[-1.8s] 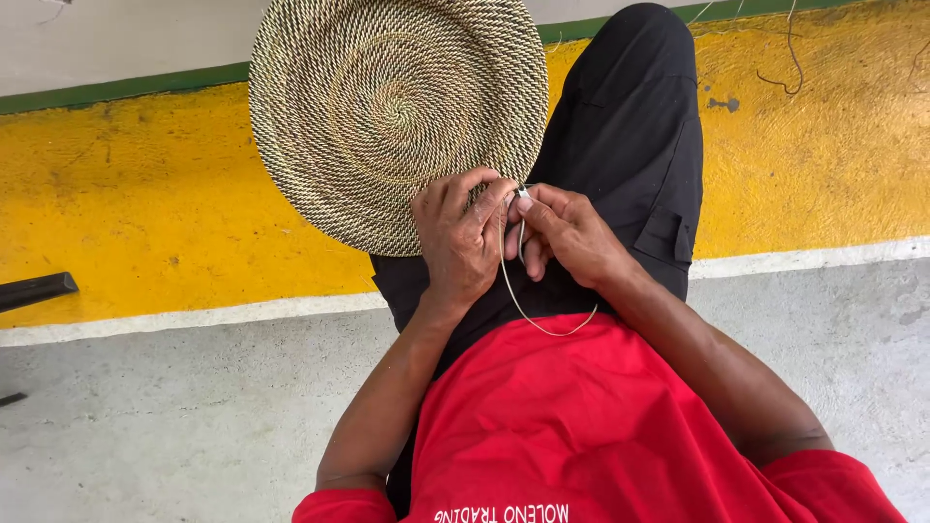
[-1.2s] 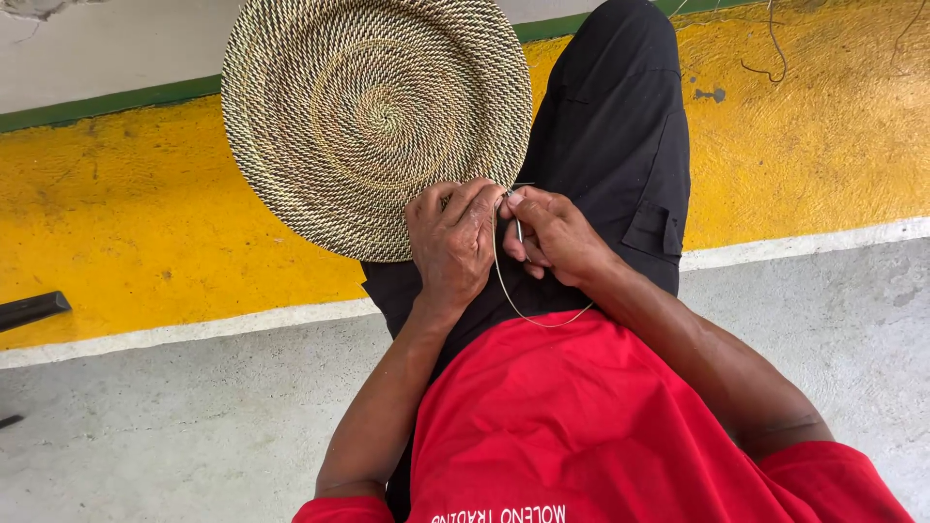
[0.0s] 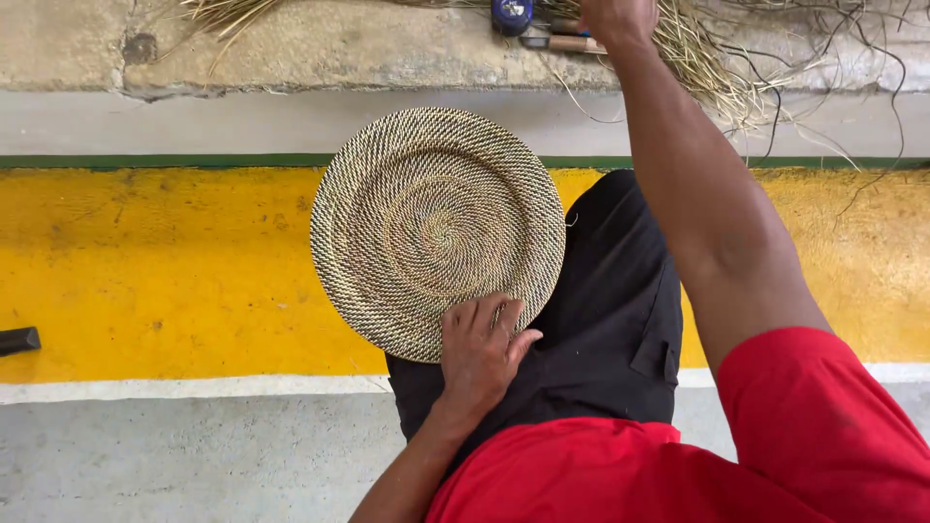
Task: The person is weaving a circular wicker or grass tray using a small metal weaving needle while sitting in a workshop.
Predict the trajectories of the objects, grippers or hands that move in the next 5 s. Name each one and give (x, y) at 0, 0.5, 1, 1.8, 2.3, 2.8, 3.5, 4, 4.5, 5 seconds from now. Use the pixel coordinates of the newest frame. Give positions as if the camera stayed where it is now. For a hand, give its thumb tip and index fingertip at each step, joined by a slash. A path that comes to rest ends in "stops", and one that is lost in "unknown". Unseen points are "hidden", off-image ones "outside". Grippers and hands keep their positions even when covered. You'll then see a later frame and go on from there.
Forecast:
round woven wicker tray: (439, 232) (435, 222) (468, 237) (481, 268) (471, 277) (420, 270) (405, 267) (538, 254) (730, 316) (642, 232)
small metal nail clipper: hidden (632, 82) (603, 209) (611, 247) (570, 333) (517, 347) (519, 342) (692, 320) outside (803, 234)
left hand: (537, 337)/(518, 303) (524, 327)/(519, 277) (528, 335)/(521, 295) (590, 347)/(573, 272) (508, 336)/(521, 286) (485, 357)/(484, 309) (484, 353)/(499, 315) (457, 319)/(494, 281) (835, 248)/(913, 244) (785, 198)/(783, 193)
right hand: (580, 13)/(593, 26) (604, 81)/(605, 92) (598, 195)/(581, 211) (599, 242)/(587, 272) (561, 345)/(538, 345) (520, 348)/(502, 364) (525, 326)/(515, 355) (679, 326)/(663, 327) (909, 295)/(895, 268) (795, 209)/(764, 221)

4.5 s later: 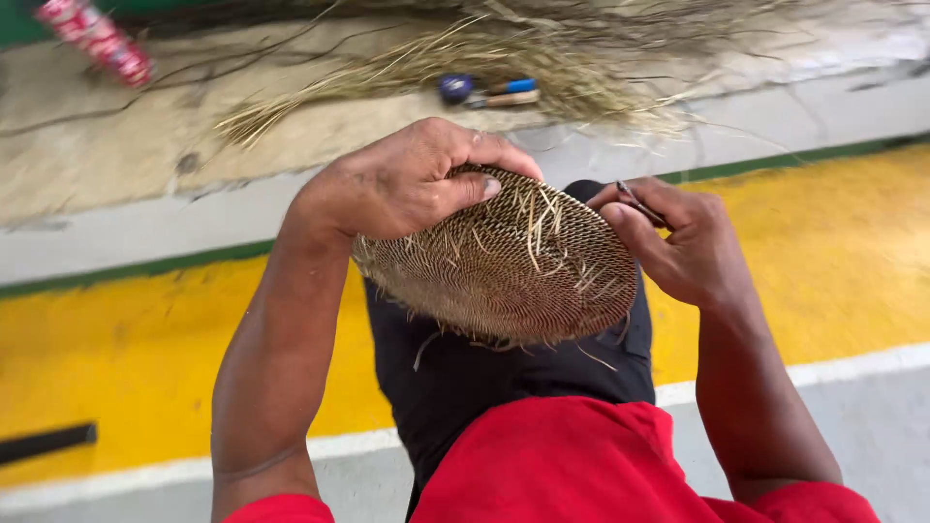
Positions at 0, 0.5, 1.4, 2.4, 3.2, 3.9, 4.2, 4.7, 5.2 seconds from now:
round woven wicker tray: (497, 261) (470, 234) (509, 254) (507, 273) (504, 271) (486, 269) (470, 265) (472, 267) (474, 272)
small metal nail clipper: (641, 208) (599, 199) (576, 316) (545, 353) (555, 368) (599, 236) (580, 224) stops
left hand: (496, 194)/(540, 177) (520, 179)/(529, 176) (521, 289)/(519, 270) (532, 339)/(530, 321) (534, 351)/(535, 336) (538, 197)/(547, 185) (549, 202)/(552, 192) (549, 207)/(548, 205) (557, 217)/(542, 212)
right hand: (614, 210)/(607, 197) (580, 185)/(575, 200) (581, 308)/(565, 325) (552, 345)/(539, 371) (562, 354)/(547, 378) (577, 231)/(572, 244) (565, 233)/(559, 244) (558, 236)/(565, 253) (559, 234)/(570, 262)

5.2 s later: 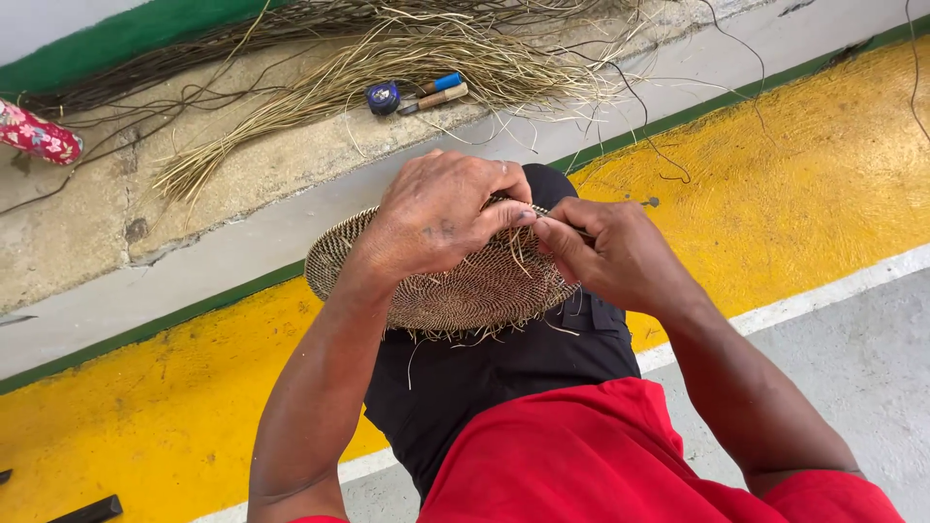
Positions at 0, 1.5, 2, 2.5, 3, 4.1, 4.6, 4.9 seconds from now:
round woven wicker tray: (450, 276) (458, 268) (454, 269) (452, 268) (466, 262) (476, 251) (448, 257) (446, 256)
small metal nail clipper: (558, 219) (562, 225) (546, 223) (545, 220) (572, 206) (567, 220) (560, 216) (553, 210)
left hand: (532, 211)/(519, 206) (522, 225)/(522, 190) (521, 226)/(516, 197) (519, 224)/(515, 196) (496, 218)/(494, 201) (512, 188)/(522, 161) (513, 195)/(521, 183) (525, 189)/(527, 186)
right hand: (541, 228)/(557, 256) (543, 231)/(568, 257) (533, 235)/(560, 255) (535, 232)/(560, 250) (570, 220)/(570, 230) (548, 230)/(554, 249) (538, 221)/(543, 241) (544, 216)/(551, 242)

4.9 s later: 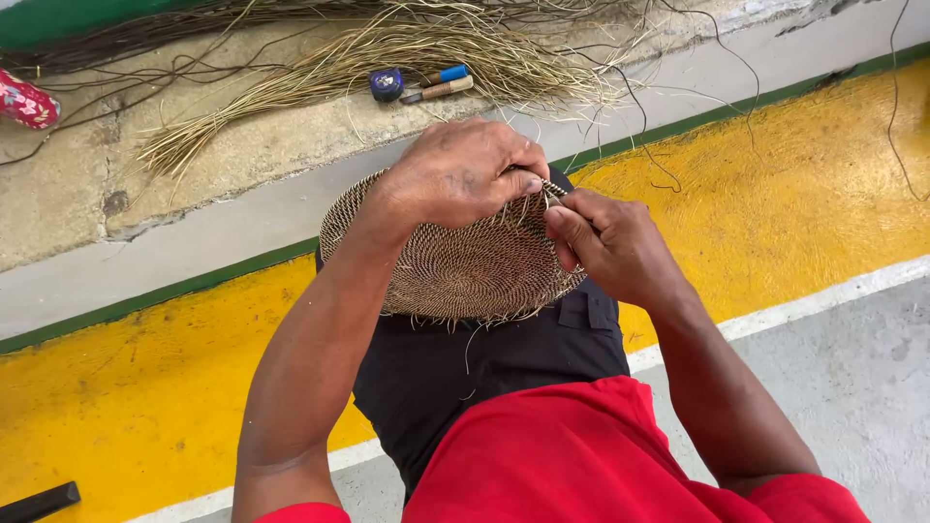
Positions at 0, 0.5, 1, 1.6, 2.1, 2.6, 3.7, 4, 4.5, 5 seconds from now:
round woven wicker tray: (455, 250) (455, 250) (458, 247) (461, 246) (463, 247) (459, 246) (398, 281) (394, 260) (396, 265) (396, 270)
small metal nail clipper: (564, 208) (562, 210) (560, 213) (563, 208) (562, 209) (556, 205) (480, 351) (431, 380) (427, 378) (434, 381)
left hand: (538, 185)/(538, 183) (544, 200)/(535, 195) (540, 178)/(524, 183) (536, 189)/(529, 180) (546, 183)/(532, 183) (538, 194)/(529, 179) (368, 343)/(373, 317) (368, 344)/(371, 320) (383, 354)/(396, 346) (399, 360)/(403, 347)
right hand: (554, 212)/(559, 239) (551, 216)/(565, 251) (541, 222)/(557, 245) (548, 215)/(564, 246) (542, 212)/(551, 234) (542, 209)/(565, 242) (468, 343)/(464, 351) (425, 376)/(429, 399) (420, 369)/(429, 400) (423, 372)/(436, 399)

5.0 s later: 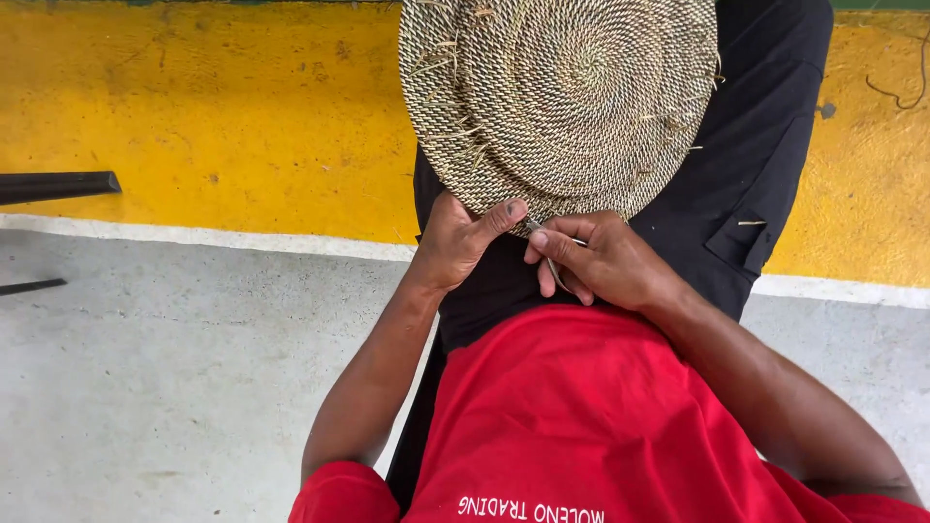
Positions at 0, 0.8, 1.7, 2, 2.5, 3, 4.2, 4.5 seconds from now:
small metal nail clipper: (542, 243) (545, 235) (541, 225) (542, 225) (547, 221) (554, 221) stops
left hand: (515, 203)/(517, 185) (508, 194)/(514, 189) (511, 184)/(519, 191) (511, 188)/(513, 201) (534, 191)/(532, 193) (523, 179)/(522, 189) (541, 193)/(532, 174) (513, 176)/(524, 179)
right hand: (535, 228)/(533, 262) (542, 225)/(535, 259) (536, 216)/(536, 248) (540, 220)/(542, 252) (539, 207)/(544, 244) (551, 211)/(544, 244) stops

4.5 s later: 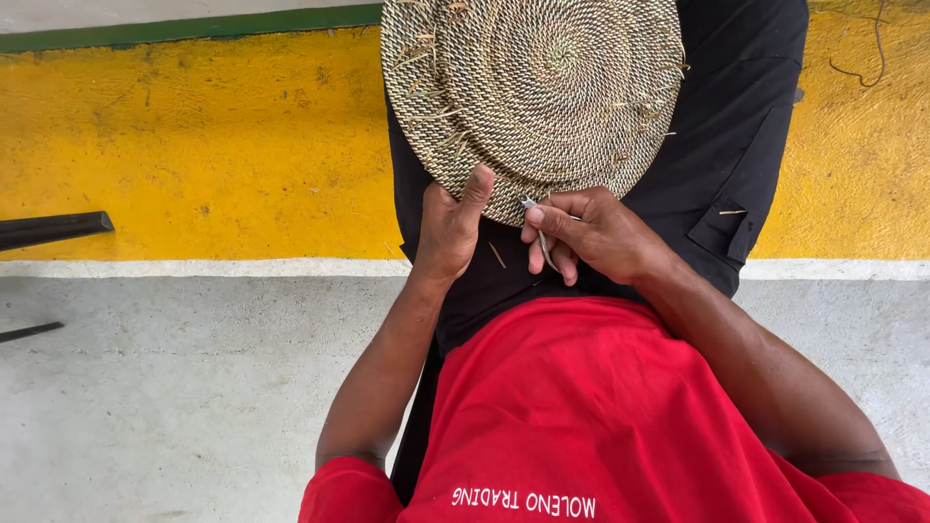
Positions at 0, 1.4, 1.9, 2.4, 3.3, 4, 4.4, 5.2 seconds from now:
small metal nail clipper: (536, 219) (540, 246) (521, 237) (523, 236) (520, 240) (520, 234) (521, 231) (522, 225)
left hand: (488, 178)/(501, 180) (481, 180)/(494, 199) (472, 180)/(494, 202) (480, 188)/(496, 212) (493, 192)/(502, 205) (507, 201)/(511, 211) (491, 190)/(505, 199) (504, 189)/(509, 205)
right hand: (531, 209)/(529, 243) (530, 229)/(529, 261) (514, 227)/(514, 261) (515, 226)/(522, 262) (515, 226)/(519, 258) (514, 223)/(521, 259) (516, 221)/(516, 257) (514, 215)/(522, 253)

